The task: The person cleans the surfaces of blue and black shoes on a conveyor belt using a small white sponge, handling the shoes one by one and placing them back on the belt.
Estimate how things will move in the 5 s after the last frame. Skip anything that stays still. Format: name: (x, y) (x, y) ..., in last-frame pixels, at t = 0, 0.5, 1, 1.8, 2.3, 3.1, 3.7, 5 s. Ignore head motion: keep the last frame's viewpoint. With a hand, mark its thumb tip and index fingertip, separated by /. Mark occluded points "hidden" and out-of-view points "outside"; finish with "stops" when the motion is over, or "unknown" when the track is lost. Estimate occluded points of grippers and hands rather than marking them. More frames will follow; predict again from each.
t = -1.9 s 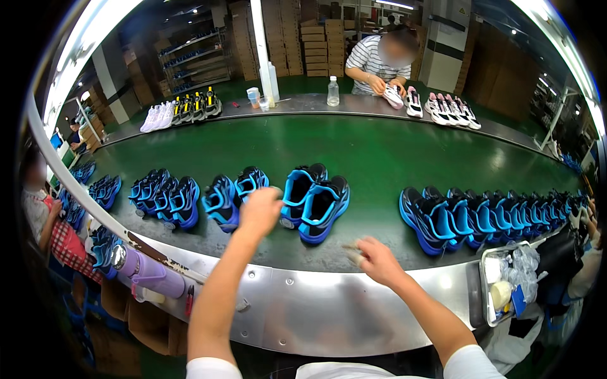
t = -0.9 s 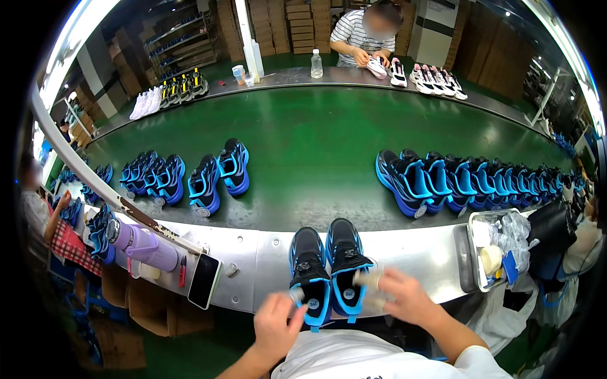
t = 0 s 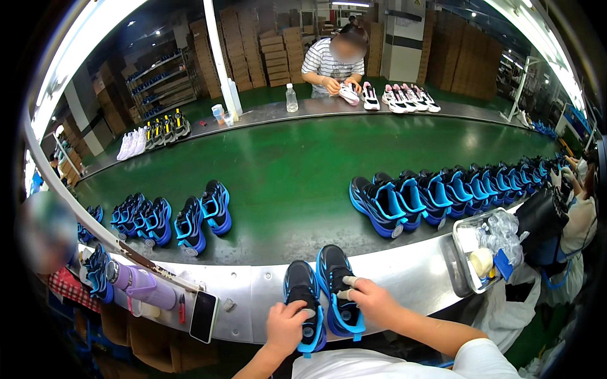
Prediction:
blue and black sneaker: (303, 301) (306, 302) (310, 303) (312, 305) (311, 306) (308, 310) (308, 310) (316, 305)
blue and black sneaker: (340, 290) (340, 292) (343, 289) (347, 290) (346, 289) (348, 281) (341, 287) (348, 293)
left hand: (298, 321)/(308, 314) (314, 320)/(318, 310) (331, 310)/(325, 303) (330, 313)/(327, 297) (329, 312)/(324, 298) (368, 309)/(362, 307) (358, 309)/(361, 305) (329, 319)/(322, 311)
right hand: (355, 301)/(343, 294) (344, 306)/(334, 290) (351, 300)/(343, 292) (360, 299)/(354, 286) (361, 295)/(349, 283) (367, 295)/(358, 283) (359, 302)/(338, 288) (358, 276)/(351, 269)

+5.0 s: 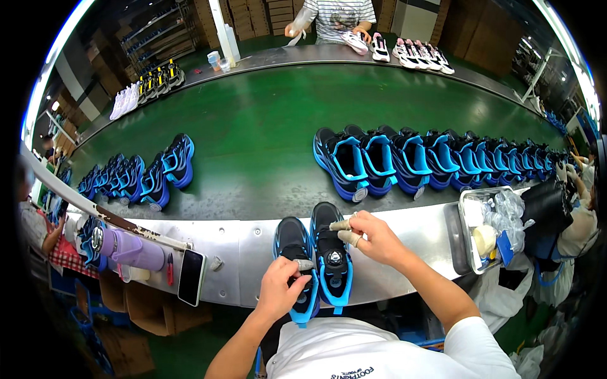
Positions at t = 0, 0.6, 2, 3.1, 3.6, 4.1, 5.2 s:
blue and black sneaker: (295, 263) (295, 265) (292, 264) (215, 192) (190, 173) stops
blue and black sneaker: (331, 254) (333, 252) (331, 248) (253, 184) (212, 165) stops
blue and black sneaker: (340, 164) (340, 164) (340, 164) (313, 164) (344, 192) (365, 215) (365, 215)
blue and black sneaker: (373, 160) (373, 160) (373, 160) (340, 152) (382, 182) hidden hidden
blue and black sneaker: (91, 245) (91, 245) (91, 245) (91, 245) (91, 245) (91, 245) (171, 315)
left hand: (309, 280)/(301, 271) (312, 287)/(304, 266) (291, 302)/(298, 303) (261, 211)/(251, 199) (219, 259)/(214, 254) (110, 264)/(103, 263) (175, 348)/(173, 352)
right hand: (342, 237)/(336, 227) (333, 238)/(328, 231) (301, 282)/(290, 268) (326, 192)/(335, 175) (383, 213)/(390, 194) (128, 213)/(131, 142) (70, 180)/(80, 172)

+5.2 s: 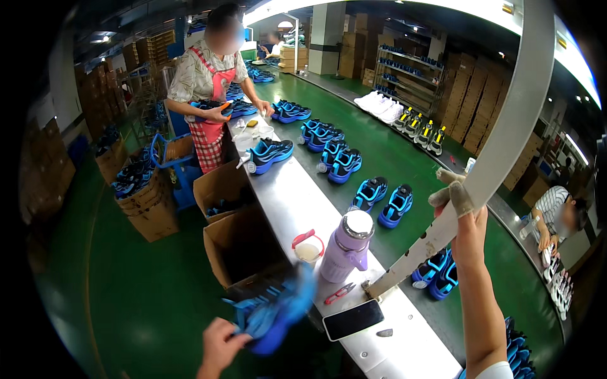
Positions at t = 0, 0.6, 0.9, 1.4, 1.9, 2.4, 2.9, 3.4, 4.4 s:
blue and black sneaker: (275, 311) (405, 350) (411, 349) (411, 349) (411, 349) (411, 349) (411, 349) outside outside
blue and black sneaker: (268, 154) (268, 154) (268, 154) (271, 150) (246, 243) (326, 377) (413, 366) (420, 365) (419, 370)
left hand: (249, 340)/(238, 336) outside (269, 169)/(266, 162) (260, 165)/(259, 163) (253, 263)/(249, 261) outside outside outside outside
right hand: (458, 184)/(440, 175) (467, 189)/(457, 182) (479, 198)/(470, 185) (508, 228)/(499, 216) (477, 229)/(478, 210) outside/(382, 374) outside outside outside

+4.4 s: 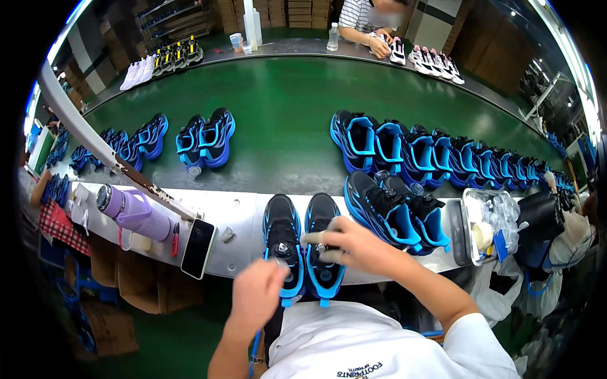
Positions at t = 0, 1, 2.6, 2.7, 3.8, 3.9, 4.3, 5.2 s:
blue and black sneaker: (323, 246) (325, 243) (327, 238) (327, 238) (336, 239) (336, 238) (335, 239) (343, 250)
left hand: (285, 274)/(282, 267) (324, 276)/(329, 277) (332, 275)/(342, 278) (332, 275)/(342, 278) (336, 272)/(347, 275) (338, 272)/(348, 275) (338, 273)/(347, 274) (323, 270)/(308, 253)
right hand: (326, 258)/(311, 243) (332, 240)/(319, 230) (328, 264)/(304, 244) (326, 265)/(303, 243) (339, 264)/(316, 239) (338, 268)/(314, 244) (337, 267)/(323, 251) (325, 230)/(315, 200)

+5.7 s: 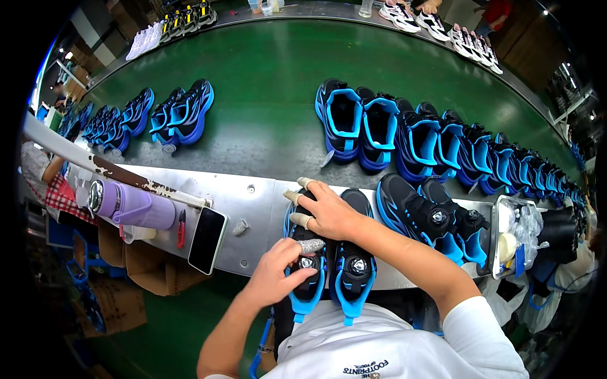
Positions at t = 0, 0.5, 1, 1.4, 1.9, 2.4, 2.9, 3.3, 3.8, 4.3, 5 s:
blue and black sneaker: (355, 256) (355, 256) (355, 256) (355, 256) (355, 256) (355, 256) (355, 256) (362, 251) (369, 253) (383, 256) (386, 262)
left hand: (310, 276)/(311, 250) (317, 278)/(310, 255) (284, 287)/(289, 281) (291, 283)/(299, 284) (291, 282)/(303, 281) (295, 286)/(308, 280) (321, 311)/(335, 305) (358, 288)/(368, 285) (368, 289)/(376, 287) (372, 296)/(380, 296) (387, 278)/(370, 265)
right hand: (296, 218)/(288, 192) (297, 217)/(288, 193) (305, 238)/(290, 215) (316, 277)/(286, 271) (303, 277)/(290, 264) (311, 276)/(295, 264) (367, 217)/(355, 196) (368, 284)/(350, 273) (363, 286)/(351, 269) (386, 263)/(379, 233) (376, 288)/(376, 245)

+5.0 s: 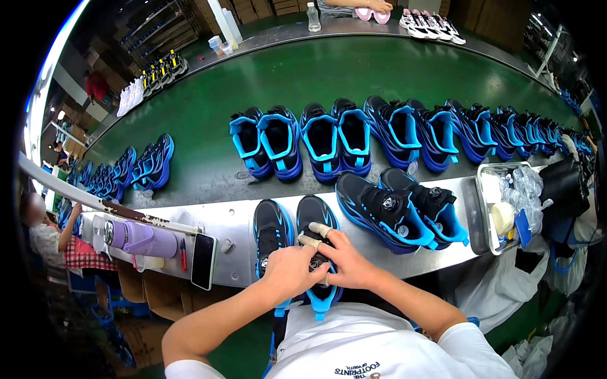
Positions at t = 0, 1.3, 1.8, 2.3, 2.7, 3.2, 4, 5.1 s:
blue and black sneaker: (318, 252) (326, 249) (194, 151) (151, 166) stops
blue and black sneaker: (274, 244) (283, 237) (160, 162) (137, 171) stops
blue and black sneaker: (249, 142) (249, 142) (249, 142) (239, 127) (269, 213) (290, 262) (291, 258) (291, 267)
blue and black sneaker: (281, 142) (281, 142) (281, 142) (268, 131) (307, 214) (331, 252) (333, 250) (339, 256)
blue and black sneaker: (321, 142) (316, 129) (372, 110) (365, 107) stops
blue and black sneaker: (353, 136) (350, 125) (405, 107) (397, 116) stops
left hand: (325, 267)/(308, 257) (321, 304)/(310, 285) (196, 174)/(181, 163) (238, 161)/(234, 150) (277, 266)/(272, 259) (296, 279)/(279, 259) (305, 276)/(310, 270) (318, 265)/(311, 258)
right hand: (319, 278)/(305, 238) (305, 184)/(316, 157) (385, 143)/(393, 126) (283, 170)/(274, 149) (317, 271)/(308, 257) (351, 264)/(329, 238) (338, 266)/(324, 259) (346, 276)/(334, 262)

